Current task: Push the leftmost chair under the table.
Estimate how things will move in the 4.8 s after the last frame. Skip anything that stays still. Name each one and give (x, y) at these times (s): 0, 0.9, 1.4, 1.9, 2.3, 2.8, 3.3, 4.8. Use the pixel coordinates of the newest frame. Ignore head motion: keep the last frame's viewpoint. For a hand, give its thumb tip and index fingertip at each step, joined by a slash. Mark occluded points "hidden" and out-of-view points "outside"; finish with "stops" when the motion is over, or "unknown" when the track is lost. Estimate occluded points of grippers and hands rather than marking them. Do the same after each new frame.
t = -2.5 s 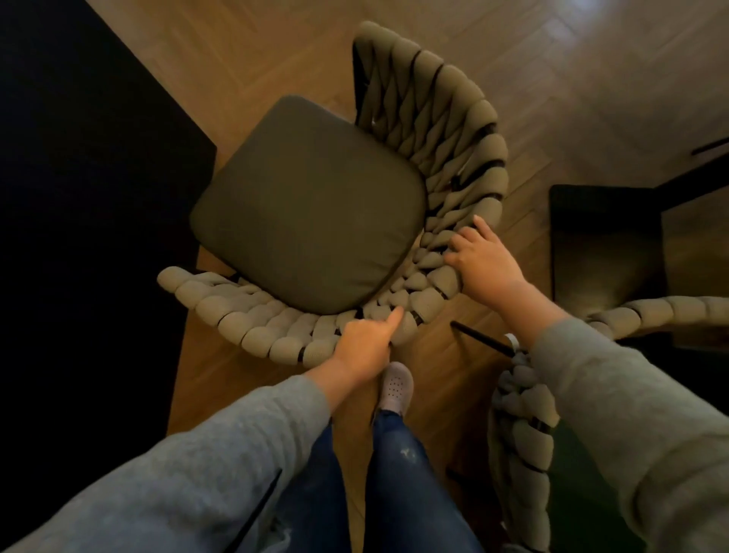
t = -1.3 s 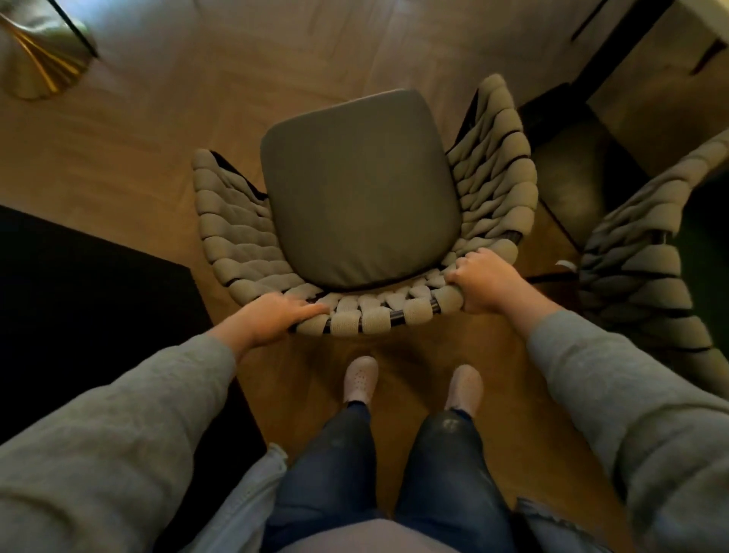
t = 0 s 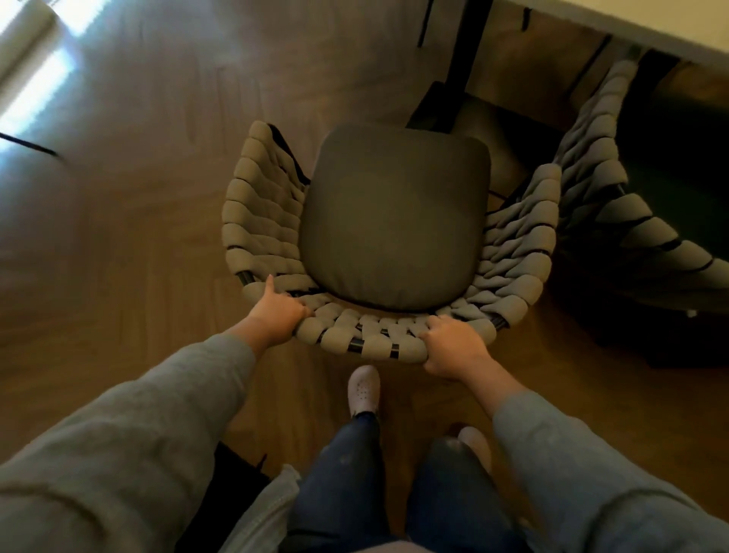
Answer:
woven armchair with olive-gray seat: (391, 237) (388, 161) (393, 157) (401, 149) (416, 141) (419, 144) (415, 92) (407, 14)
left hand: (297, 321)/(313, 310) (318, 258)/(330, 247) (300, 208)/(244, 186) (291, 209)/(235, 193) (323, 201)/(277, 176) (339, 251)/(361, 238) (320, 170)/(341, 172) (275, 44)/(275, 19)
right hand: (420, 355)/(419, 342) (418, 293)/(428, 266) (463, 241)/(497, 266) (464, 237)/(492, 242) (496, 225)/(522, 228) (451, 279)/(445, 238) (440, 225)/(435, 214) (295, 17)/(299, 4)

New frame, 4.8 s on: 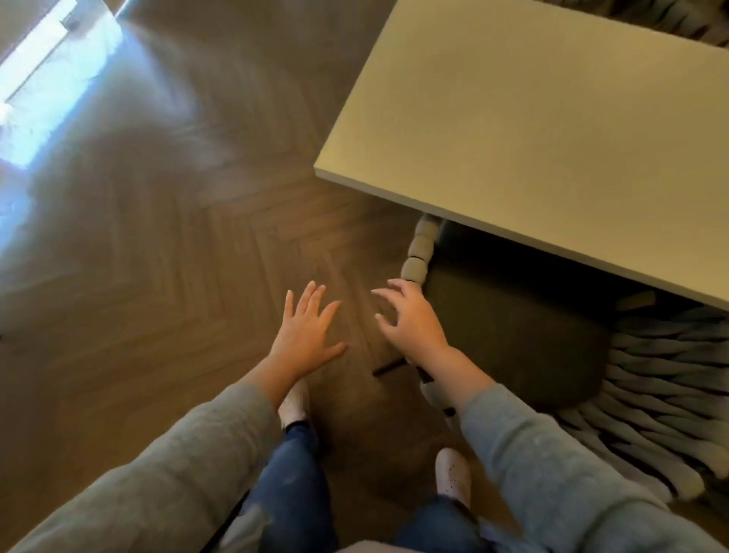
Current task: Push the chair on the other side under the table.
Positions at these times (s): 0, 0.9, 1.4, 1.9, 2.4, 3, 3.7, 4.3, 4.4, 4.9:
woven armchair with green seat: (661, 16) (661, 16) (661, 16) (661, 16) outside outside outside outside outside outside
left hand: (348, 341)/(337, 296) (251, 89)/(256, 61) outside outside outside/(458, 1) outside outside outside outside outside
right hand: (375, 314)/(373, 290) (283, 79)/(303, 56) outside outside (480, 7)/(481, 8) outside outside outside outside outside

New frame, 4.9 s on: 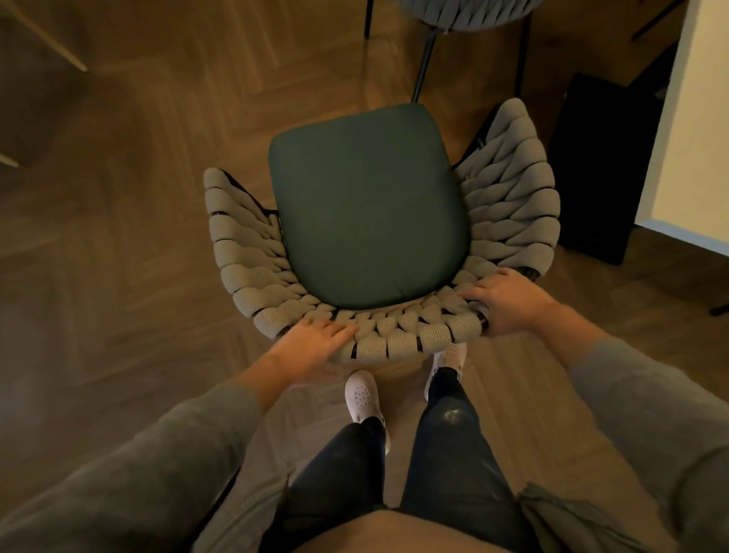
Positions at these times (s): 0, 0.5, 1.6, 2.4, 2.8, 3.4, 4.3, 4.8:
woven armchair with green seat: (376, 225) (379, 190) (379, 118) (359, 147) (381, 150) (466, 116) (511, 68) (532, 59)
left hand: (336, 366)/(354, 320) (326, 300)/(342, 282) (278, 174)/(302, 173) (228, 162)/(249, 171) (258, 144)/(277, 157) (362, 65)/(376, 89) (431, 6)/(437, 32) outside/(462, 20)
right hand: (471, 335)/(453, 299) (455, 291)/(458, 281) (358, 225)/(371, 229) (279, 240)/(298, 249) (292, 231)/(307, 243) (369, 177)/(387, 170) (415, 113)/(430, 111) (431, 107)/(449, 103)

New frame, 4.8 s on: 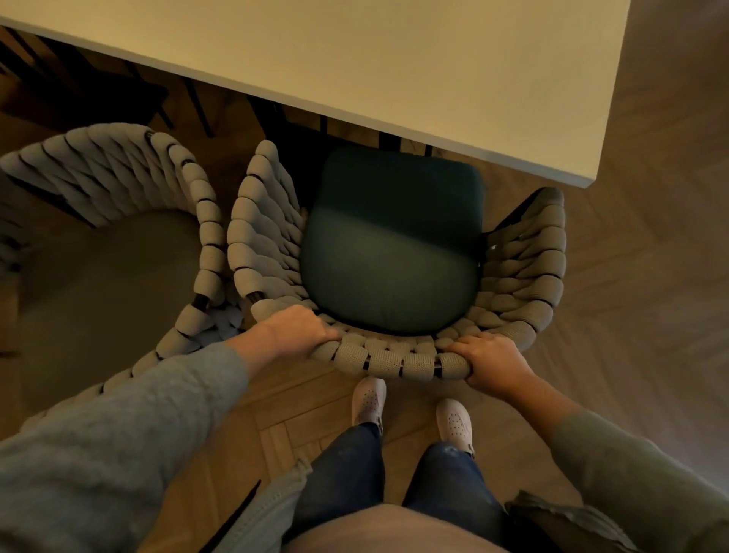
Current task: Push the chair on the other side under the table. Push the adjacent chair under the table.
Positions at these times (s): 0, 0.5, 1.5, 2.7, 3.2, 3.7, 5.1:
woven armchair with green seat: (393, 257) (381, 227) (377, 221) (331, 204) stops
woven armchair with olive-gray seat: (114, 279) (114, 279) (114, 279) (153, 302) (115, 357) (138, 367) (185, 300)
left hand: (319, 332)/(341, 326) (288, 282)/(312, 275) (255, 269)/(257, 221) (160, 369)/(155, 326) (46, 509)/(52, 462) (100, 525)/(94, 484) outside/(30, 428)
right hand: (453, 364)/(438, 341) (408, 320)/(401, 308) (378, 332)/(381, 286) (196, 213)/(175, 225) (153, 315)/(145, 315) (159, 402)/(157, 400) (124, 434)/(118, 413)

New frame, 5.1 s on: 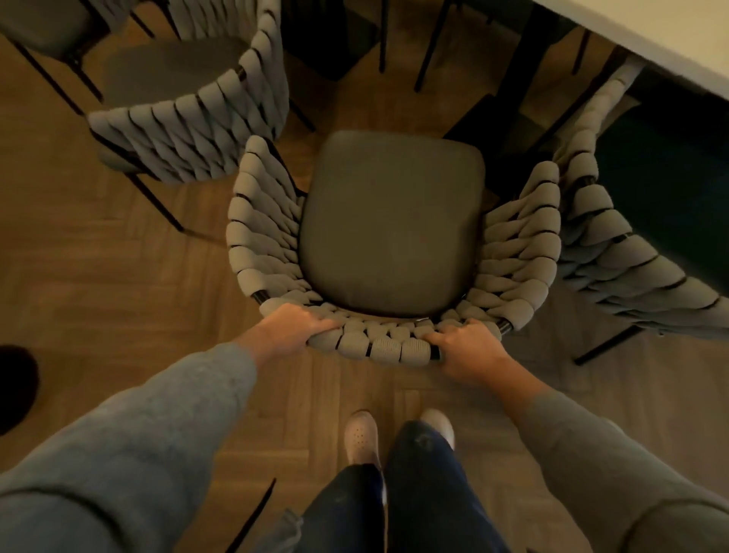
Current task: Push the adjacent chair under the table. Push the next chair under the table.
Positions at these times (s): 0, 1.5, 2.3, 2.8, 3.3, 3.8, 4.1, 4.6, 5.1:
woven armchair with olive-gray seat: (391, 242) (388, 126) (402, 125) (405, 118) (423, 94) (451, 76) (453, 82) (461, 87) (428, 70)
left hand: (309, 333)/(341, 314) (314, 198)/(335, 186) (337, 190)/(354, 180) (332, 187)/(356, 178) (330, 122)/(350, 122) (360, 79)/(382, 85) (364, 72)/(383, 81) (360, 87)/(381, 61) (250, 70)/(218, 43)
right hand: (434, 354)/(420, 332) (442, 195)/(500, 202) (490, 189)/(507, 204) (409, 195)/(432, 191) (415, 169)/(416, 170) (443, 132)/(440, 129) (441, 134)/(437, 130) (404, 122)/(431, 127) (302, 46)/outside

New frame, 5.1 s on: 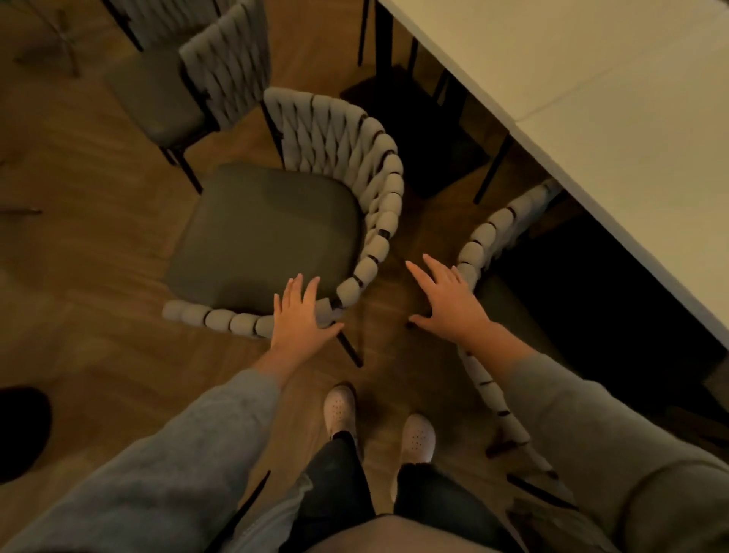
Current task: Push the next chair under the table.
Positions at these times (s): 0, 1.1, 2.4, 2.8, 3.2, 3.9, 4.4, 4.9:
woven armchair with olive-gray seat: (290, 228) (271, 239) (270, 333) (317, 286) (336, 240) (364, 202) (379, 177) (395, 163)
left hand: (341, 320)/(315, 276) (309, 330)/(316, 297) (165, 458)/(206, 436) (191, 353)/(224, 347) (214, 265)/(231, 268) (250, 197)/(265, 206) (267, 141)/(286, 152) (285, 124)/(305, 134)
right hand: (408, 316)/(408, 258) (373, 250)/(354, 245) (290, 471)/(286, 445) (297, 405)/(297, 382) (290, 327)/(293, 301) (316, 267)/(316, 243) (309, 225)/(317, 206) (326, 206)/(331, 187)

